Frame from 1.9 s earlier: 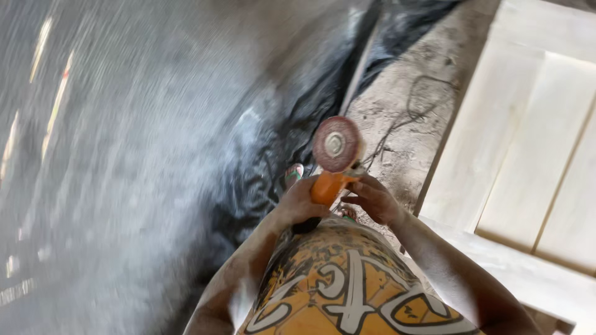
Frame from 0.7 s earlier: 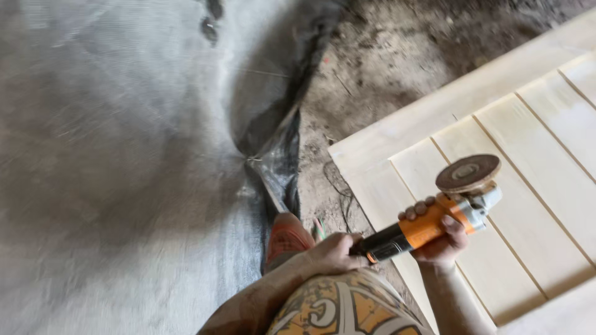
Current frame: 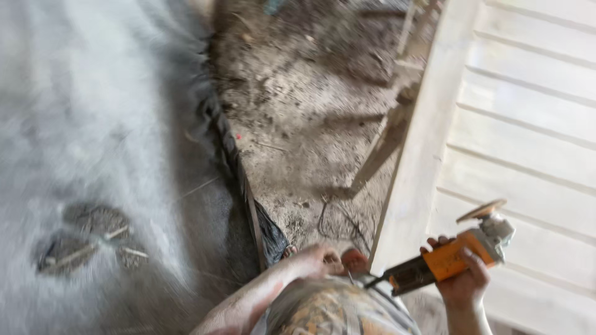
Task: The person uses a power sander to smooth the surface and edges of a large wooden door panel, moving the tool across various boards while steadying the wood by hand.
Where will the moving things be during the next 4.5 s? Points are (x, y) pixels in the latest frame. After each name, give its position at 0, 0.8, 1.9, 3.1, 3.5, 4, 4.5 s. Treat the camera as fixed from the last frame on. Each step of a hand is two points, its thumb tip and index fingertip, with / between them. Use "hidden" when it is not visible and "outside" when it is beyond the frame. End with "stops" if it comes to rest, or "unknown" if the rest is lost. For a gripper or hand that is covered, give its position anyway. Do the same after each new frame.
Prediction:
orange angle grinder with sanding disc: (454, 255) (441, 221) (389, 225) (422, 127) (415, 136) (406, 191) (395, 252)
left hand: (345, 272)/(339, 269) (314, 169)/(312, 170) (464, 99)/(477, 90) (461, 80)/(472, 82) (471, 73)/(483, 72) (468, 73)/(480, 73) (472, 71)/(486, 70)
right hand: (462, 253)/(459, 239) (439, 215)/(442, 212) (396, 211)/(384, 229) (422, 114)/(418, 132) (411, 119)/(411, 143) (411, 178)/(403, 198) (406, 240)/(394, 256)

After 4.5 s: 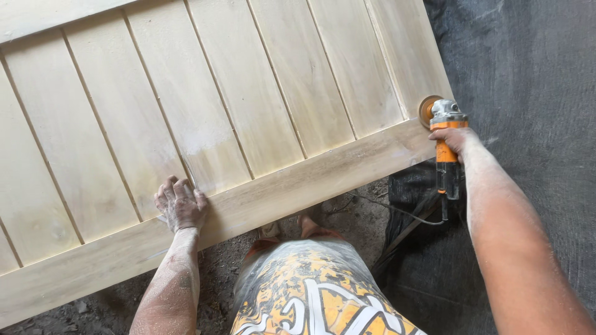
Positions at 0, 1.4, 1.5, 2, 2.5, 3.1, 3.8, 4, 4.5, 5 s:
orange angle grinder with sanding disc: (447, 138) (470, 169) (477, 164) (377, 196) (266, 233) (376, 203) (436, 148) (389, 160) (244, 209) (194, 236)
left hand: (197, 193)/(185, 180) (195, 195)/(185, 182) (195, 194)/(185, 182) (197, 193)/(185, 182) (188, 204)/(185, 195) (187, 205)/(184, 198) (190, 209)/(183, 199) (189, 207)/(182, 198) (155, 234)/(151, 219) (80, 256)/(77, 250)
right hand: (431, 136)/(442, 134) (453, 172)/(465, 167) (459, 163)/(469, 162) (367, 209)/(379, 196) (257, 255)/(273, 231) (364, 216)/(378, 205) (420, 150)/(426, 148) (374, 172)/(387, 163) (238, 230)/(254, 212) (195, 255)/(206, 235)

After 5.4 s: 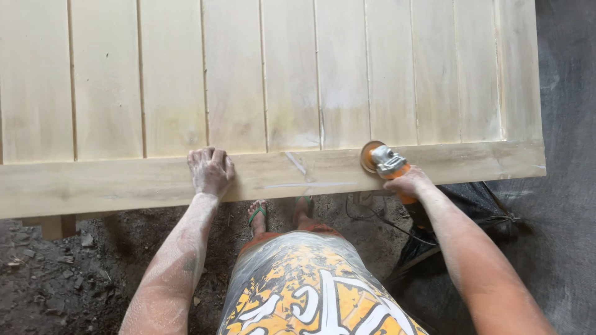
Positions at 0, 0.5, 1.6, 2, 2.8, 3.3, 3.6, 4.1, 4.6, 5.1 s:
orange angle grinder with sanding disc: (395, 172) (474, 174) (271, 186) (235, 206) (417, 199) (283, 180) (183, 185) (144, 210) (283, 205) (79, 184)
left hand: (225, 158)/(221, 155) (291, 169)/(286, 152) (119, 171)/(106, 152) (116, 174)/(103, 155) (116, 169)/(105, 147) (174, 199)/(165, 173) (31, 204)/(3, 183) outside outside outside
right hand: (385, 188)/(399, 174) (460, 177)/(468, 177) (259, 201)/(280, 184) (224, 225)/(242, 208) (400, 189)/(404, 188) (270, 194)/(288, 181) (172, 198)/(194, 185) (134, 229)/(152, 211) (261, 198)/(275, 190) (65, 201)/(95, 186)

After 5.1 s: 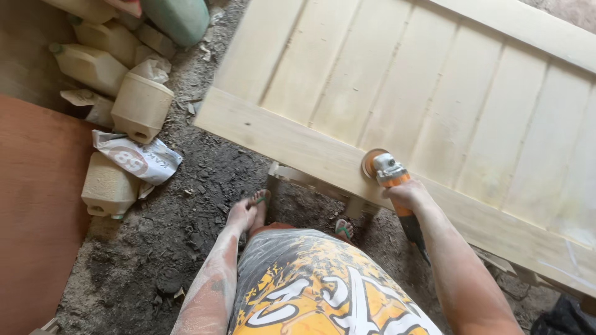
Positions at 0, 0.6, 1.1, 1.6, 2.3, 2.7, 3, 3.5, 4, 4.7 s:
orange angle grinder with sanding disc: (396, 186) (248, 120) (308, 151) (415, 203) (409, 209) (293, 144) (234, 115) (239, 153) (353, 220) (324, 189)
left hand: (254, 207)/(255, 201) (164, 247)/(164, 244) (173, 157)/(176, 153) (229, 92)/(213, 71) (229, 94)/(214, 72) (191, 125)/(199, 122) (154, 173)/(160, 180) (180, 106)/(180, 88) (191, 128)/(196, 87) (191, 130)/(195, 87)
right hand: (384, 195)/(399, 192) (241, 139)/(257, 131) (295, 163)/(314, 159) (399, 208)/(412, 209) (392, 205)/(403, 205) (277, 153)/(296, 156) (219, 129)/(240, 126) (222, 165)/(245, 160) (336, 216)/(352, 221) (307, 194)/(326, 193)

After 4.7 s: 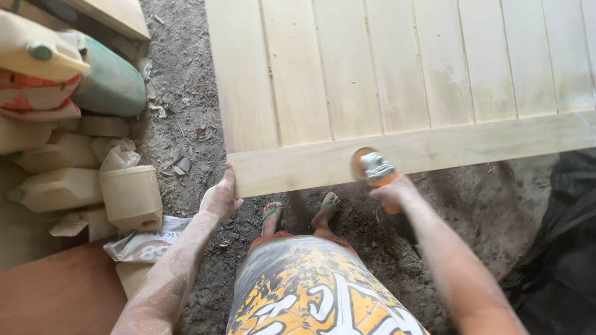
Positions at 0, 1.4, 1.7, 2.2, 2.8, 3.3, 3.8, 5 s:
orange angle grinder with sanding disc: (383, 182) (438, 183) (501, 172) (422, 154) (440, 169) (562, 166) (583, 149) outside
left hand: (241, 200)/(222, 160) (291, 149)/(273, 117) (290, 157)/(271, 124) (290, 157)/(269, 122) (300, 148)/(276, 127) (426, 158)/(411, 132) (499, 156)/(502, 135) (503, 154)/(486, 142)
right hand: (373, 195)/(384, 184) (423, 190)/(435, 185) (485, 171)/(493, 168) (408, 169)/(423, 141) (431, 182)/(435, 165) (551, 171)/(555, 166) (570, 152)/(576, 150) outside

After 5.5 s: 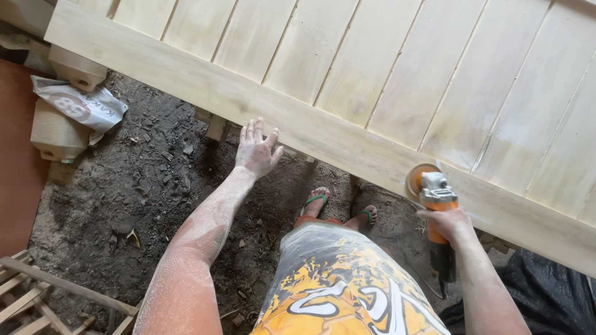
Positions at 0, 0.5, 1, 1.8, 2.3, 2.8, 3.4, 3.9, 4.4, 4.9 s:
orange angle grinder with sanding disc: (440, 212) (453, 219) (404, 191) (393, 186) (464, 216) (577, 259) (424, 197) (426, 184) (463, 219) (380, 182)
left hand: (281, 145)/(276, 126) (275, 148)/(275, 124) (277, 153)/(276, 124) (276, 135)/(272, 126) (282, 136)/(273, 128) (281, 136)/(277, 136) (275, 133)/(273, 126) (278, 129)/(275, 129) (274, 138)/(275, 132) (275, 133)/(273, 133)
right hand: (419, 214)/(441, 213) (432, 217)/(451, 215) (385, 194)/(406, 192) (376, 192)/(395, 190) (443, 210)/(459, 211) (562, 247)/(566, 250) (412, 208)/(428, 204) (409, 195)/(426, 191) (447, 213)/(461, 217) (365, 194)/(382, 189)

